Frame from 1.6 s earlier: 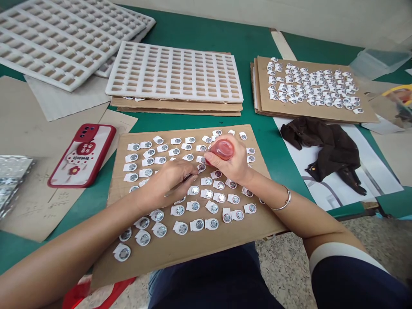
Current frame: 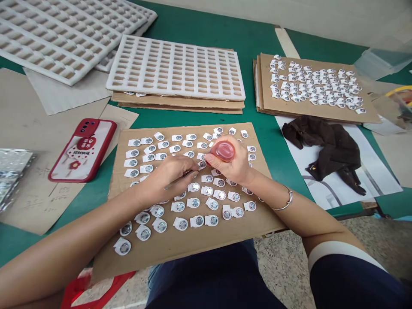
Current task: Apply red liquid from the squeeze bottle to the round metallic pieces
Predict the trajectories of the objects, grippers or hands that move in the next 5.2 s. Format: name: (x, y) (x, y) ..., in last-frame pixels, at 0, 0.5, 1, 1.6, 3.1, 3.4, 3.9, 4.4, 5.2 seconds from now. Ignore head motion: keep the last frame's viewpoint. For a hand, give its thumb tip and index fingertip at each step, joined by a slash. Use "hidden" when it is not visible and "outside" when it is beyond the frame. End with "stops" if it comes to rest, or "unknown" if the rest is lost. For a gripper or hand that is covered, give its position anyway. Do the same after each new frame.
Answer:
red squeeze bottle: (222, 151) (221, 152) (221, 154) (232, 146) (222, 157) stops
metal tweezers: (180, 179) (179, 169) (178, 166) (180, 165) (200, 219) stops
left hand: (195, 173)/(200, 175) (196, 168)/(199, 170) (196, 168)/(197, 168) (197, 168)/(197, 168) (205, 200)/(204, 205) stops
right hand: (205, 159)/(215, 147) (204, 159)/(213, 149) (205, 160)/(214, 149) (219, 145)/(227, 140) (205, 162)/(216, 155) stops

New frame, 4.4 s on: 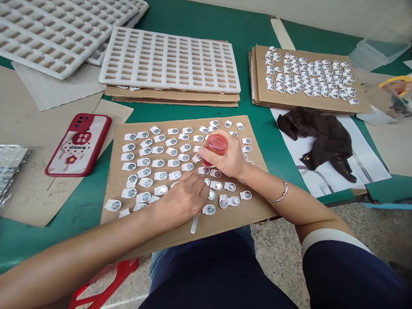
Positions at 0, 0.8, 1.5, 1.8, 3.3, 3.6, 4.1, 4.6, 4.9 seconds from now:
red squeeze bottle: (215, 147) (215, 146) (218, 146) (218, 147) (230, 156) (229, 156) (228, 158) stops
metal tweezers: (198, 208) (198, 206) (194, 203) (188, 190) (182, 165) stops
left hand: (201, 189)/(201, 195) (201, 189)/(201, 194) (200, 188)/(201, 193) (200, 183)/(202, 186) (198, 170)/(199, 172) stops
right hand: (197, 154)/(208, 145) (198, 152)/(210, 145) (201, 151)/(211, 144) (200, 155)/(210, 145) (215, 159)/(224, 151) (214, 160)/(223, 151) (213, 162)/(221, 153) stops

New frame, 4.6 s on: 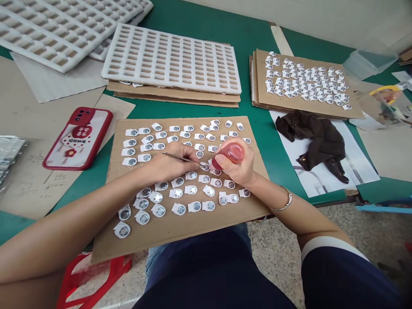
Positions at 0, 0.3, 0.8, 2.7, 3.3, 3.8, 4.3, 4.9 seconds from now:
red squeeze bottle: (230, 155) (229, 156) (228, 157) (269, 126) (271, 119) (295, 106) (264, 122) (235, 136)
metal tweezers: (183, 160) (182, 159) (183, 159) (71, 166) (64, 154) (173, 171) (191, 178) (202, 201)
cardboard sheet with rows of round metallic pieces: (183, 174) (183, 174) (183, 174) (192, 173) (193, 169) (192, 165) stops
left hand: (199, 166)/(198, 168) (200, 166)/(198, 167) (200, 166)/(198, 168) (109, 155)/(99, 156) (111, 143)/(101, 143) (196, 164)/(195, 164) (208, 174)/(209, 175) (206, 186)/(210, 189)
right hand: (215, 159)/(223, 151) (214, 159)/(222, 151) (213, 161)/(221, 153) (281, 106)/(274, 115) (283, 102)/(274, 110) (325, 79)/(301, 95) (282, 105)/(255, 109) (223, 131)/(229, 131)

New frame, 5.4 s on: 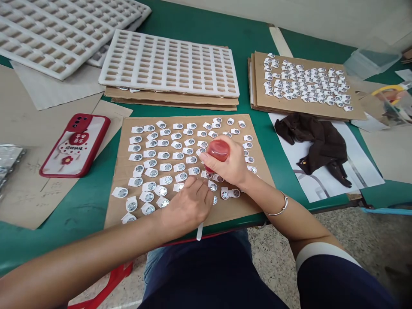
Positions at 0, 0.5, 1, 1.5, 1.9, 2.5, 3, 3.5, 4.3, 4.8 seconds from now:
red squeeze bottle: (217, 152) (217, 152) (218, 152) (218, 151) (220, 150) (221, 153) (223, 154) (222, 155) (222, 156) (227, 154)
metal tweezers: (203, 215) (202, 215) (202, 214) (202, 214) (202, 214) (201, 214) (201, 214) (198, 211) (187, 187) (183, 179)
left hand: (207, 195)/(206, 200) (206, 195)/(207, 200) (206, 195)/(207, 200) (206, 195)/(207, 200) (205, 195)/(207, 199) (205, 194)/(208, 198) (204, 194)/(207, 198) (203, 193)/(207, 197) (204, 184)/(206, 187) (201, 178)/(204, 178)
right hand: (198, 157)/(210, 150) (199, 157)/(211, 149) (200, 157)/(211, 150) (201, 156)/(213, 149) (202, 155)/(214, 149) (204, 159)/(214, 151) (205, 159)/(215, 151) (205, 160)/(215, 152) (204, 160)/(216, 152) (211, 155)/(222, 151)

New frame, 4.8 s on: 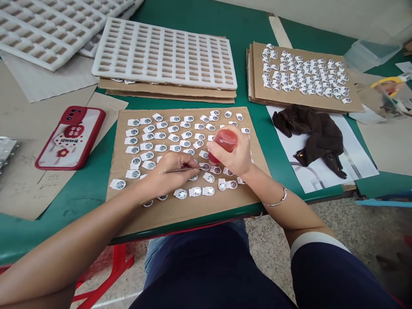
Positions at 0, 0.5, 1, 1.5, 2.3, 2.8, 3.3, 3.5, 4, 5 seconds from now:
red squeeze bottle: (223, 144) (219, 146) (219, 147) (218, 147) (218, 149) (238, 140) (241, 138) (240, 139) (222, 148) (215, 152)
metal tweezers: (180, 171) (181, 169) (182, 169) (182, 168) (180, 166) (177, 164) (186, 188) (187, 189) (192, 214) (196, 218)
left hand: (198, 170)/(200, 170) (199, 170)/(201, 170) (198, 169)/(201, 172) (200, 169)/(201, 171) (199, 169)/(199, 170) (199, 167)/(198, 166) (201, 186)/(210, 185) (202, 186)/(209, 187) (204, 195)/(202, 205) (207, 197)/(205, 202)
right hand: (207, 145)/(217, 141) (203, 149)/(214, 144) (202, 150)/(213, 144) (200, 152)/(211, 144) (201, 153)/(212, 144) (234, 124)/(230, 129) (235, 123)/(234, 132) (233, 124)/(233, 132) (205, 149)/(215, 145) (198, 155)/(208, 150)

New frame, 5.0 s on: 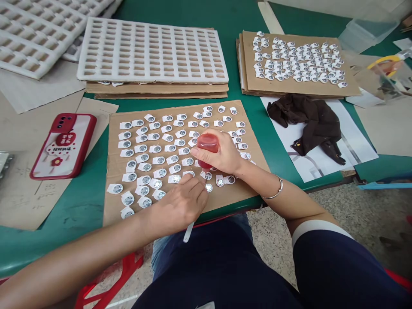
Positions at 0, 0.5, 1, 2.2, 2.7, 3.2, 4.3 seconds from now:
red squeeze bottle: (207, 149) (208, 147) (209, 145) (209, 148) (209, 150) (247, 179) (237, 175)
metal tweezers: (194, 216) (194, 216) (194, 215) (190, 212) (185, 196) (184, 171) (183, 172)
left hand: (203, 194)/(202, 199) (203, 195)/(201, 202) (201, 194)/(203, 201) (198, 194)/(200, 199) (201, 189)/(205, 193) (200, 178)/(200, 181) (199, 178)/(200, 180)
right hand: (190, 154)/(200, 148) (191, 151)/(200, 145) (193, 148)/(201, 144) (191, 155)/(202, 147) (192, 157)/(202, 147) (243, 181)/(248, 168) (226, 175)/(235, 166)

